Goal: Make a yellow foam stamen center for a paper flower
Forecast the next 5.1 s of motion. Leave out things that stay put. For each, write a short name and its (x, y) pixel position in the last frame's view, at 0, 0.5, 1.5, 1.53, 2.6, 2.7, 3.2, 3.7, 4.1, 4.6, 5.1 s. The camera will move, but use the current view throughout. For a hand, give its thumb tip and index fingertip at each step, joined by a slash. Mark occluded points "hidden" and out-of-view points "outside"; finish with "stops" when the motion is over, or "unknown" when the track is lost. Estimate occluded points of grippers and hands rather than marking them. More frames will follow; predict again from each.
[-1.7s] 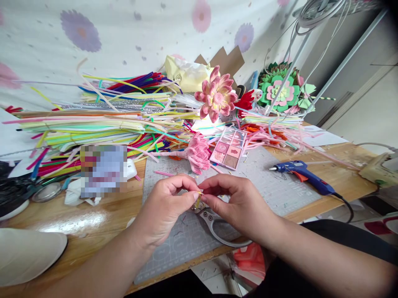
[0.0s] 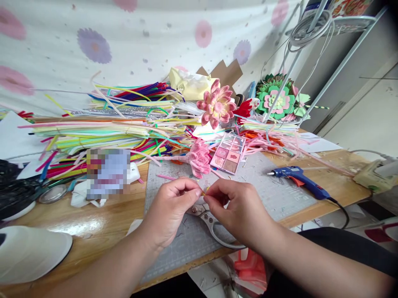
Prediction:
short yellow strip: (203, 195) (217, 215) (351, 203) (352, 203) (250, 266) (246, 275) outside (239, 259) (181, 200) (175, 182) (175, 181)
left hand: (202, 191)/(203, 195) (198, 184)/(195, 187) (230, 172)/(233, 173) (229, 172)/(232, 173) (244, 240)/(239, 247) (236, 243)/(231, 249) (258, 280)/(250, 282) (246, 262)/(231, 255) (190, 188)/(185, 189) (183, 173)/(180, 178) (182, 173)/(180, 178)
right hand: (209, 198)/(207, 204) (223, 216)/(223, 225) (361, 208)/(355, 213) (361, 208)/(356, 213) (264, 296)/(265, 287) outside outside (252, 274)/(250, 268) (241, 196)/(236, 202) (196, 192)/(197, 196) (196, 193)/(198, 193)

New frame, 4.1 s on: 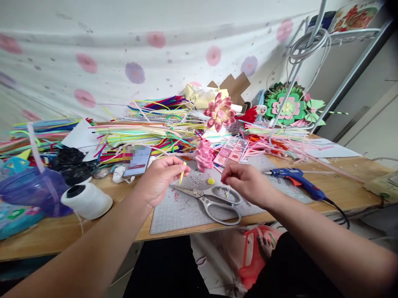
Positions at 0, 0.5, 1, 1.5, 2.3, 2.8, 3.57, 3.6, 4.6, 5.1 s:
blue hot glue gun: (295, 178) (295, 178) (295, 178) (295, 178) (295, 178) (295, 178) (292, 173) (292, 173) (230, 175) (228, 177)
short yellow strip: (182, 174) (182, 168) (181, 167) (183, 168) (178, 162) (187, 170) (188, 173) (187, 173) (194, 172) (196, 173)
thin white stamen thread: hidden hidden hidden (197, 170) (197, 186) (202, 174) (188, 181) (188, 180) (188, 185) (188, 187)
left hand: (189, 167)/(186, 168) (188, 162)/(186, 165) (187, 162)/(186, 166) (188, 164)/(186, 167) (182, 157)/(180, 159) (191, 165)/(187, 168) (193, 167)/(192, 172) (193, 167)/(192, 172) (195, 173)/(195, 176) (196, 177)/(197, 177)
right hand: (228, 180)/(223, 183) (198, 180)/(200, 184) (198, 181)/(200, 182) (201, 172)/(202, 175) (203, 184)/(201, 187) (204, 177)/(204, 180) (301, 180)/(299, 182) (299, 180)/(299, 183) (222, 186)/(225, 191) (225, 190)/(228, 193)

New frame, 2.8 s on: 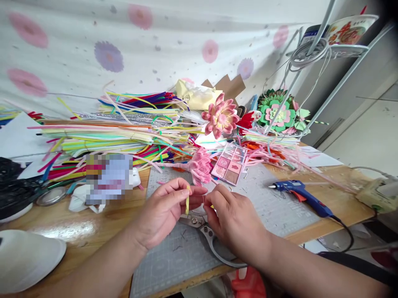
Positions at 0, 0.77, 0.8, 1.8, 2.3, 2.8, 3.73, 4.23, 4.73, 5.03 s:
blue hot glue gun: (299, 191) (297, 188) (296, 188) (250, 208) (249, 212) (249, 215) (251, 220) (255, 210) (304, 183) (292, 190)
short yellow strip: (188, 199) (187, 201) (186, 200) (195, 197) (197, 198) (197, 199) (199, 202) (198, 200) (195, 195) (196, 196)
thin white stamen thread: (204, 199) (188, 212) (187, 212) (188, 219) (189, 223) (188, 222) (188, 222) (188, 219) (194, 215) (195, 219)
left hand: (192, 191)/(188, 196) (193, 191)/(193, 198) (193, 191)/(193, 197) (196, 198)/(196, 203) (198, 204)/(199, 205) (195, 202)/(198, 205) (196, 203)/(199, 205) (197, 201)/(199, 206) (198, 196)/(199, 199) (199, 197)/(199, 198)
right hand: (208, 204)/(207, 207) (306, 195)/(303, 197) (305, 196)/(303, 199) (235, 220)/(240, 226) (238, 223)/(244, 229) (242, 225)/(246, 231) (247, 232)/(248, 236) (246, 226)/(251, 229) (295, 181)/(303, 194) (292, 183)/(292, 186)

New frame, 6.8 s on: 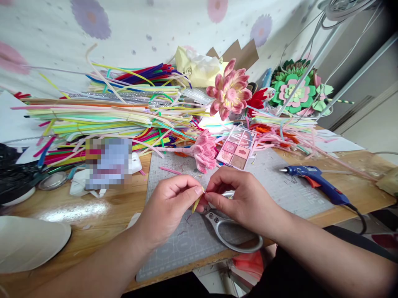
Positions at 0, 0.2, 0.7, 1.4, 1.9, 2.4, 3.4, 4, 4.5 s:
short yellow strip: (197, 200) (198, 201) (200, 201) (196, 199) (203, 189) (205, 190) (208, 193) stops
thin white stamen thread: (204, 192) (205, 191) (206, 189) (206, 190) hidden hidden (212, 205) stops
left hand: (202, 188)/(205, 200) (203, 188)/(207, 201) (203, 185)/(207, 198) (208, 190)/(209, 197) (205, 192)/(209, 201) (207, 192)/(208, 202) (207, 197)/(208, 202) stops
right hand: (207, 196)/(207, 198) (204, 198)/(200, 192) (211, 190)/(206, 193) (212, 192)/(204, 194) (209, 190)/(199, 190) (214, 187)/(205, 193) (212, 187)/(209, 194) (209, 195)/(213, 197) (209, 200)/(212, 197)

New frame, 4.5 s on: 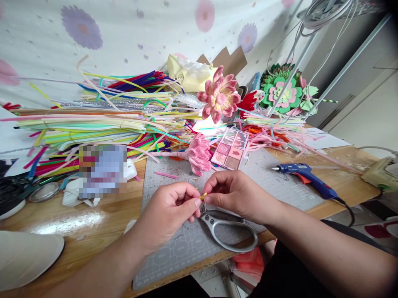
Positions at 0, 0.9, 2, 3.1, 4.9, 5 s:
short yellow strip: (203, 197) (203, 199) (203, 198) (194, 206) (196, 186) (197, 188)
thin white stamen thread: (205, 207) (205, 206) (205, 206) (201, 199) (204, 192) (203, 192)
left hand: (201, 200)/(201, 207) (200, 202)/(202, 207) (201, 201)/(203, 209) (197, 194)/(199, 207) (197, 188)/(200, 194) (196, 188)/(199, 192)
right hand: (202, 202)/(205, 199) (202, 201)/(208, 200) (205, 202)/(199, 198) (203, 207)/(201, 206) unknown

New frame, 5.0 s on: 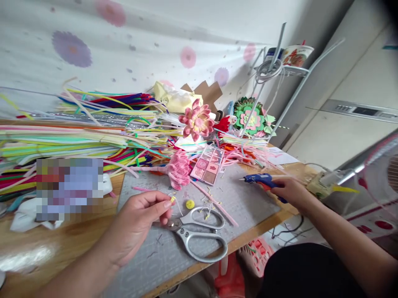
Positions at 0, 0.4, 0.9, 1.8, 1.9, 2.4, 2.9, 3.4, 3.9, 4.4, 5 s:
blue hot glue gun: hidden (240, 194) (214, 208) (253, 180) (260, 178) (253, 186) stops
short yellow strip: (172, 200) (171, 200) (171, 200) (174, 204) (175, 204) (182, 213) (183, 222) (183, 220) (183, 224) (183, 224) (179, 224)
thin white stamen thread: (177, 204) (174, 204) (173, 204) (178, 206) (178, 206) (184, 215) (187, 220) (189, 226) hidden hidden hidden
left hand: (171, 201)/(173, 205) (170, 201)/(171, 203) (169, 203)/(171, 204) (173, 204)/(173, 211) (174, 204)/(173, 213) (180, 214)/(180, 221) (180, 223)/(181, 231) (180, 221)/(181, 228) (182, 224)/(182, 233) (180, 225)/(183, 233) (184, 227)/(184, 237)

